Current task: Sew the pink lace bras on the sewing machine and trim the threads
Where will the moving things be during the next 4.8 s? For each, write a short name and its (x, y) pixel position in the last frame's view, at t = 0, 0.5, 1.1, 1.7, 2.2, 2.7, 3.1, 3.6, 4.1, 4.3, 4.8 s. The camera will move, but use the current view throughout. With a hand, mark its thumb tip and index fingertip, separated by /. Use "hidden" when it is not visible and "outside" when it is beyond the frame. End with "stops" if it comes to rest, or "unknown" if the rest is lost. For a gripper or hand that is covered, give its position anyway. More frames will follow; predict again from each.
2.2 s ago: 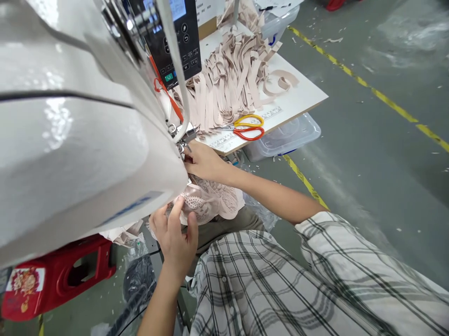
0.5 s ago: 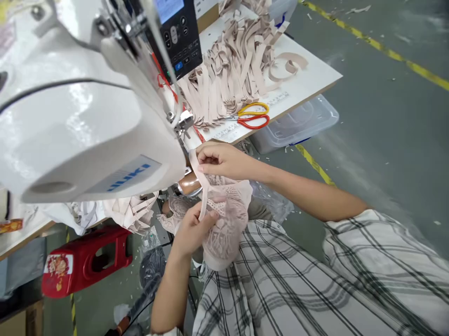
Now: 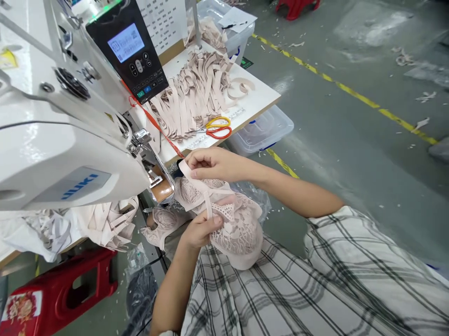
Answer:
pink lace bra: (228, 219) (205, 207) (204, 201) (208, 204) (210, 205) (192, 233) (188, 247) (164, 241) (170, 245) (165, 241) (183, 217)
left hand: (221, 216)/(235, 207) (191, 204)/(198, 200) (198, 202)/(206, 207) unknown
right hand: (190, 175)/(194, 173) (228, 244)/(221, 249) (221, 245)/(214, 254) unknown

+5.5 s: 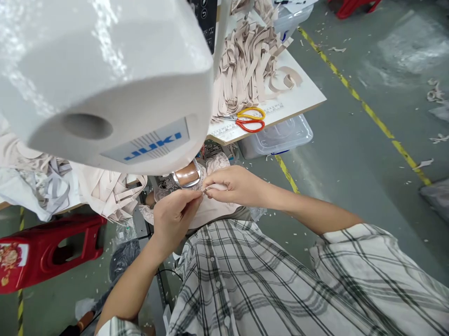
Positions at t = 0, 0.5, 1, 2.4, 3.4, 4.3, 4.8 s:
pink lace bra: (214, 201) (212, 198) (208, 193) (209, 186) (213, 181) (205, 184) (179, 239)
left hand: (198, 198)/(202, 196) (200, 192)/(204, 191) (179, 190)/(187, 181) (184, 186)/(187, 174) (186, 185)/(188, 177) (176, 187)/(173, 180) (147, 223)/(156, 230)
right hand: (210, 190)/(205, 195) (207, 193)/(201, 193) (195, 169)/(196, 176) (199, 164)/(185, 161) (196, 159)/(181, 155) (197, 163)/(190, 148) (168, 244)/(166, 228)

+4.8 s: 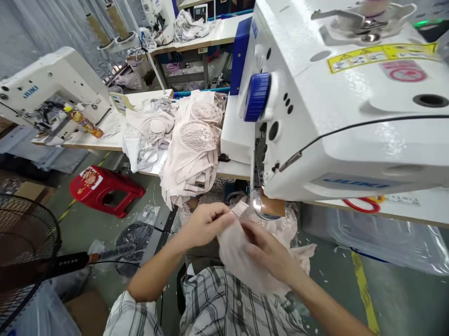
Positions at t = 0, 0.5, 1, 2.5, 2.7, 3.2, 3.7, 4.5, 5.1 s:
pink lace bra: (256, 250) (252, 234) (268, 235) (281, 236) (281, 235) (276, 233) (274, 232) (278, 234) (294, 236)
red and yellow scissors: (362, 203) (362, 203) (362, 203) (352, 240) (300, 255) (291, 253) (276, 240) (348, 196) (375, 194)
left hand: (238, 218)/(235, 228) (235, 212)/(234, 221) (247, 219)/(248, 220) (262, 213)/(262, 220) (262, 215)/(263, 222) (260, 213)/(255, 223) (258, 213)/(255, 221) (242, 206)/(245, 204) (293, 235)/(281, 244)
right hand: (243, 246)/(236, 232) (234, 220)/(233, 218) (249, 220)/(246, 210) (354, 250)/(349, 232) (301, 269)/(298, 249) (290, 261)/(288, 242) (274, 249)/(273, 232) (347, 198)/(352, 191) (301, 236)/(272, 227)

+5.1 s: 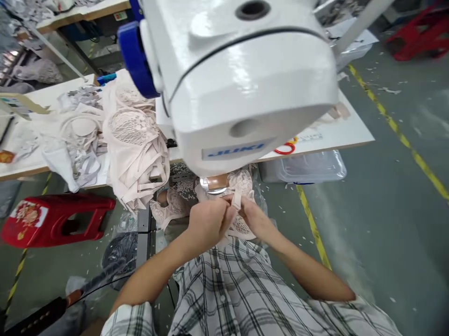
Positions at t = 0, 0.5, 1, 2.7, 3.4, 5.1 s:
pink lace bra: (235, 207) (240, 194) (237, 190) (218, 197) (217, 198) (235, 215)
left hand: (233, 208)/(227, 219) (217, 190)/(219, 182) (214, 186)/(215, 179) (200, 189)/(204, 183) (198, 188)/(202, 182) (215, 219)/(217, 221)
right hand: (238, 207)/(220, 205) (226, 160)/(228, 160) (221, 155)/(222, 154) (220, 163)/(216, 161) (218, 163)/(216, 162) (288, 203)/(293, 206)

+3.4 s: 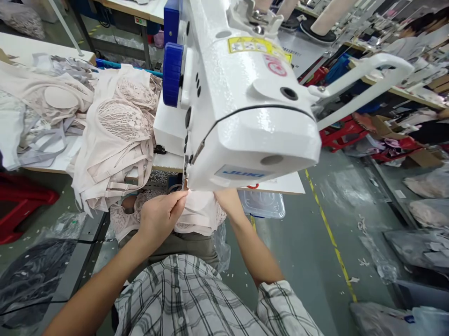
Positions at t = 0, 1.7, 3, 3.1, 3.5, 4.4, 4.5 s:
pink lace bra: (198, 212) (203, 234) (209, 248) (209, 248) (216, 250) (216, 240) (217, 241)
left hand: (183, 198)/(187, 194) (189, 233)/(189, 236) (210, 238)/(203, 244) (213, 236)/(193, 245) (216, 229)/(196, 239) (204, 226)/(200, 222) (204, 226)/(205, 214)
right hand: (206, 179)/(202, 179) (247, 230)/(250, 233) (215, 243)/(205, 236) (213, 238)/(207, 227) (220, 215)/(214, 221) (218, 210)/(210, 212) (222, 201)/(214, 203)

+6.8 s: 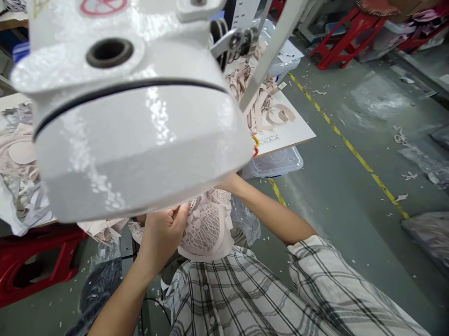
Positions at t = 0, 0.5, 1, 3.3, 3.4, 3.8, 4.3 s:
pink lace bra: (206, 224) (209, 222) (208, 219) (213, 214) (214, 213) (213, 213) (203, 213)
left hand: (187, 204)/(193, 197) (188, 209)/(191, 199) (182, 212)/(187, 204) (201, 214)/(193, 192) (202, 213)/(194, 193) (199, 217)/(192, 198) (170, 202)/(176, 195)

